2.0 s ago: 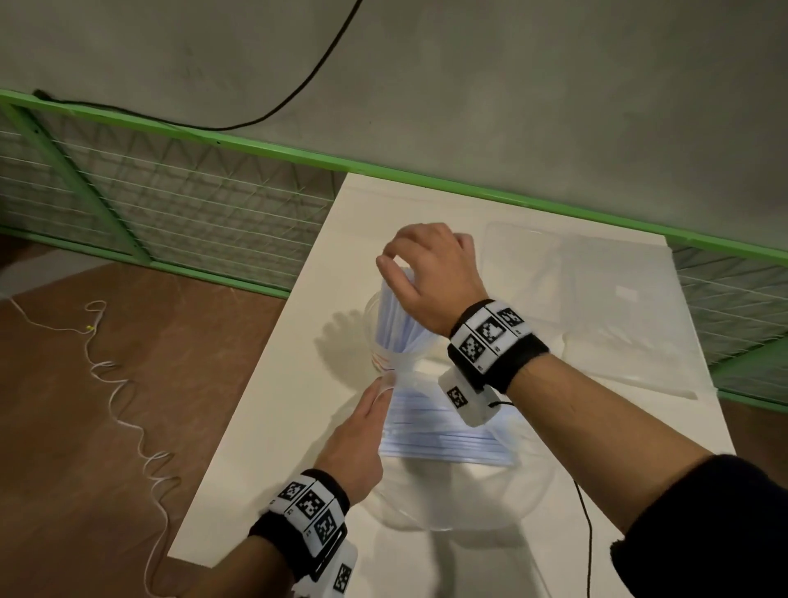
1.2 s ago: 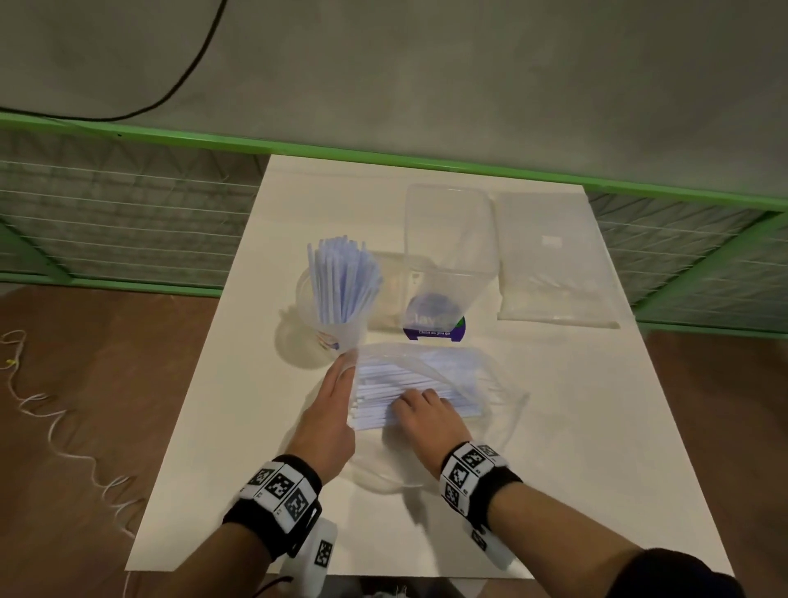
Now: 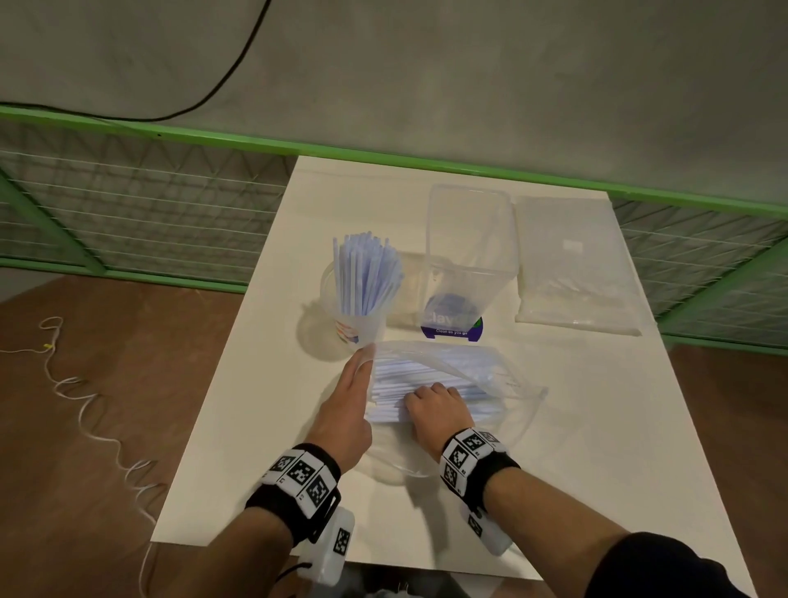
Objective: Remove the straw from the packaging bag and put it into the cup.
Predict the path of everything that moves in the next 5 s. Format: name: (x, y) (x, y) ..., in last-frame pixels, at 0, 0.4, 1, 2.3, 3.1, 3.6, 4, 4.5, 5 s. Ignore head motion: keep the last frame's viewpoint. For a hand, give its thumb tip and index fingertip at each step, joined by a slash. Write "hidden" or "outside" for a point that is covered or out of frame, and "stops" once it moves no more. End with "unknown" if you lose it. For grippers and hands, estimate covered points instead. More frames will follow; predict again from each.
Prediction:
bunch of pale blue straws: hidden (399, 417) (445, 394) hidden hidden hidden hidden hidden hidden
right hand: (421, 406)/(416, 399) (416, 415)/(412, 404) (417, 391)/(428, 401) (343, 238)/(359, 191) (356, 263)/(337, 242) (443, 447)/(425, 416) (439, 452)/(430, 429) (437, 439)/(428, 420) (432, 411)/(420, 394)

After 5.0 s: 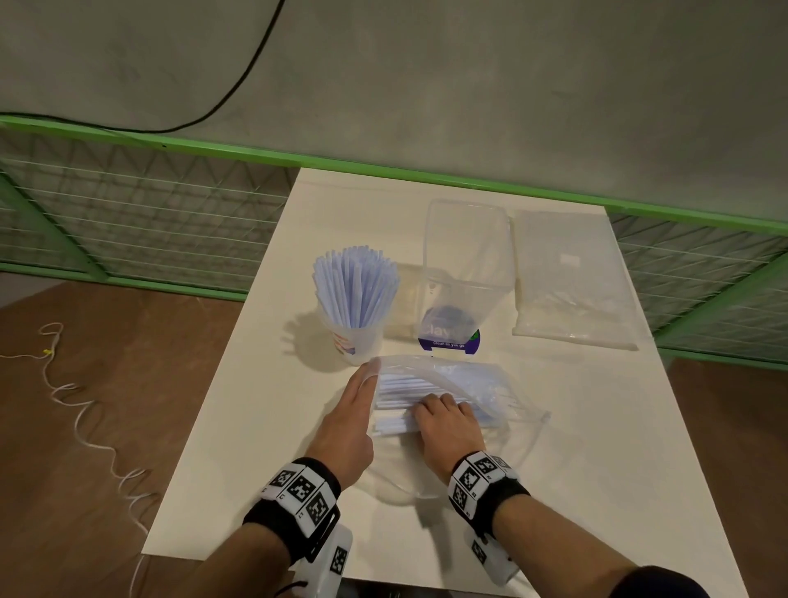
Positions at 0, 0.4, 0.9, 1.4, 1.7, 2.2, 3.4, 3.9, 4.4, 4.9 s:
bunch of pale blue straws: (409, 424) (406, 434) (453, 397) (444, 402) (439, 278) hidden hidden hidden hidden hidden
left hand: (350, 435)/(379, 361) (353, 435)/(379, 359) (348, 433)/(374, 357) (349, 434)/(375, 358) (346, 438)/(373, 361) (345, 440)/(370, 364) (342, 426)/(361, 358) (348, 429)/(376, 358) stops
right hand: (429, 424)/(417, 406) (424, 428)/(416, 412) (418, 390)/(437, 415) (417, 410)/(423, 416) (409, 271)/(425, 273) (345, 237)/(358, 192) (362, 372)/(347, 368) (432, 435)/(421, 416) (426, 419)/(416, 397) (428, 415)/(419, 398)

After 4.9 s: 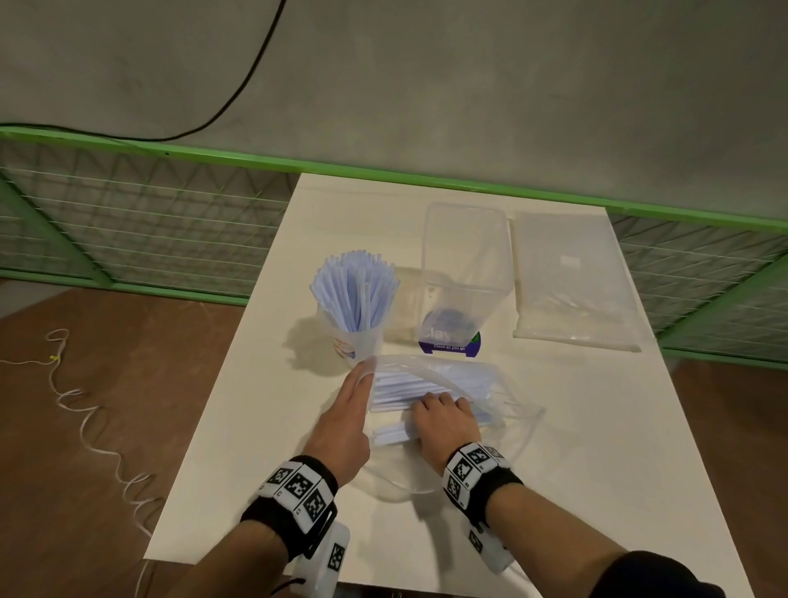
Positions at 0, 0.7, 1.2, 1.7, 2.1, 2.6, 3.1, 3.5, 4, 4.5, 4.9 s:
bunch of pale blue straws: (406, 432) (471, 393) (460, 418) (404, 228) hidden hidden hidden hidden hidden hidden hidden
left hand: (347, 435)/(375, 360) (344, 431)/(371, 357) (345, 433)/(371, 358) (341, 439)/(367, 362) (336, 435)/(361, 361) (335, 432)/(353, 358) (333, 433)/(356, 357) (332, 430)/(354, 354) (333, 425)/(351, 352) (341, 425)/(353, 354) (356, 432)/(384, 361)
right hand: (429, 418)/(420, 401) (430, 389)/(439, 413) (431, 420)/(444, 425) (369, 227)/(386, 233) (344, 257)/(357, 216) (306, 308)/(319, 228) (310, 283)/(298, 232) (320, 294)/(319, 253) (315, 265)/(321, 264) (336, 304)/(319, 304) (441, 440)/(423, 417)

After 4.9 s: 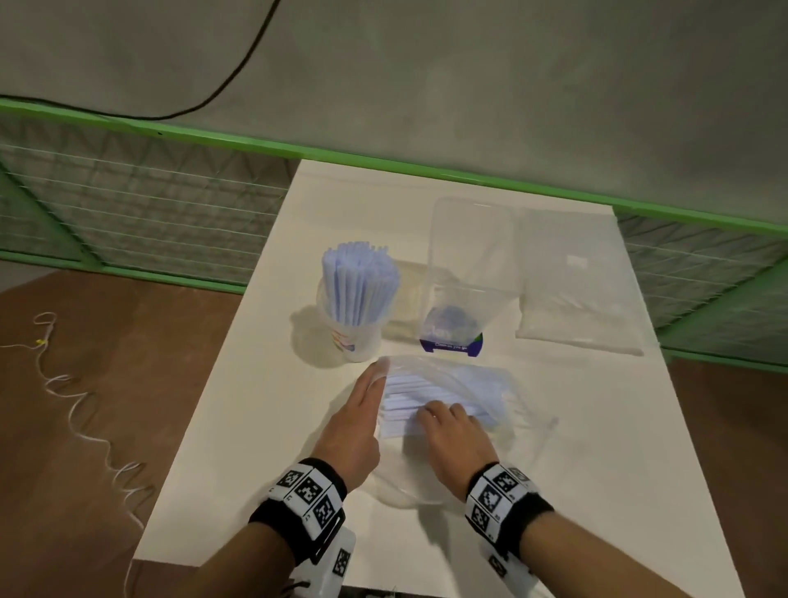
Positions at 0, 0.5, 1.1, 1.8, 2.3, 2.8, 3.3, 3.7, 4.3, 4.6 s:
bunch of pale blue straws: hidden (416, 431) (414, 429) (416, 423) (433, 413) (421, 260) hidden hidden hidden hidden
left hand: (357, 433)/(386, 361) (354, 441)/(382, 365) (353, 446)/(379, 369) (335, 441)/(362, 362) (336, 443)/(364, 364) (335, 445)/(361, 362) (337, 442)/(363, 361) (340, 434)/(360, 357) (351, 429)/(366, 358) (358, 435)/(386, 361)
right hand: (442, 443)/(423, 418) (435, 425)/(426, 405) (435, 430)/(424, 407) (410, 420)/(428, 432) (408, 415)/(416, 419) (392, 256)/(403, 261) (346, 248)/(369, 191) (327, 283)/(334, 232) (370, 363)/(349, 364) (444, 436)/(424, 402)

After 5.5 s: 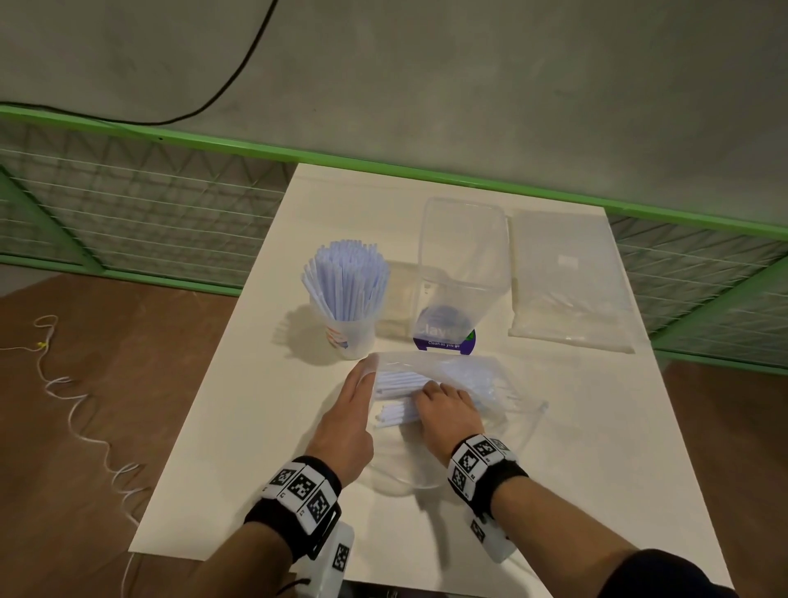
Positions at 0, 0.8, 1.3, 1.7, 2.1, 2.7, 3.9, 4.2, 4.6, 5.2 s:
bunch of pale blue straws: (409, 413) (407, 431) (411, 438) (425, 407) (449, 410) (404, 229) hidden hidden hidden hidden
left hand: (349, 433)/(375, 357) (350, 434)/(376, 355) (349, 434)/(377, 356) (344, 434)/(372, 356) (346, 432)/(371, 352) (342, 434)/(367, 355) (334, 432)/(351, 354) (341, 430)/(360, 357) (351, 435)/(382, 359) (345, 431)/(373, 354)
right hand: (429, 410)/(418, 391) (422, 423)/(417, 409) (429, 441)/(423, 426) (412, 405)/(427, 417) (417, 406)/(433, 404) (367, 228)/(383, 229) (305, 297)/(301, 257) (366, 382)/(349, 388) (432, 418)/(416, 388) (423, 414)/(414, 394)

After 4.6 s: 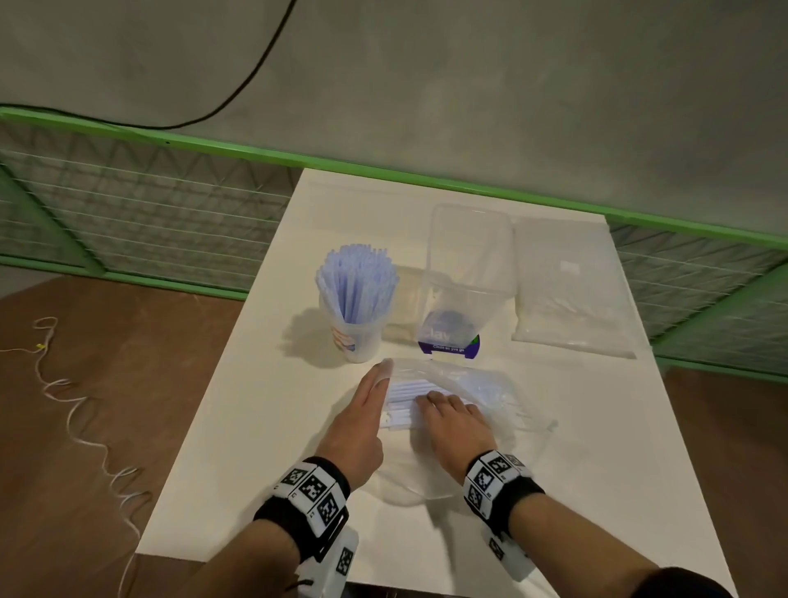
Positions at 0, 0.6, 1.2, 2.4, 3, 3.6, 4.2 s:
bunch of pale blue straws: hidden (413, 420) (411, 428) (450, 401) (432, 313) (373, 247) (363, 257)
left hand: (359, 436)/(390, 361) (353, 433)/(381, 357) (351, 431)/(379, 357) (349, 426)/(372, 350) (343, 428)/(366, 350) (338, 428)/(360, 350) (343, 424)/(363, 346)
right hand: (438, 421)/(422, 391) (429, 417)/(419, 397) (424, 422)/(420, 410) (411, 394)/(425, 408) (409, 312)/(417, 314) (353, 241)/(360, 243) (341, 267)/(350, 267)

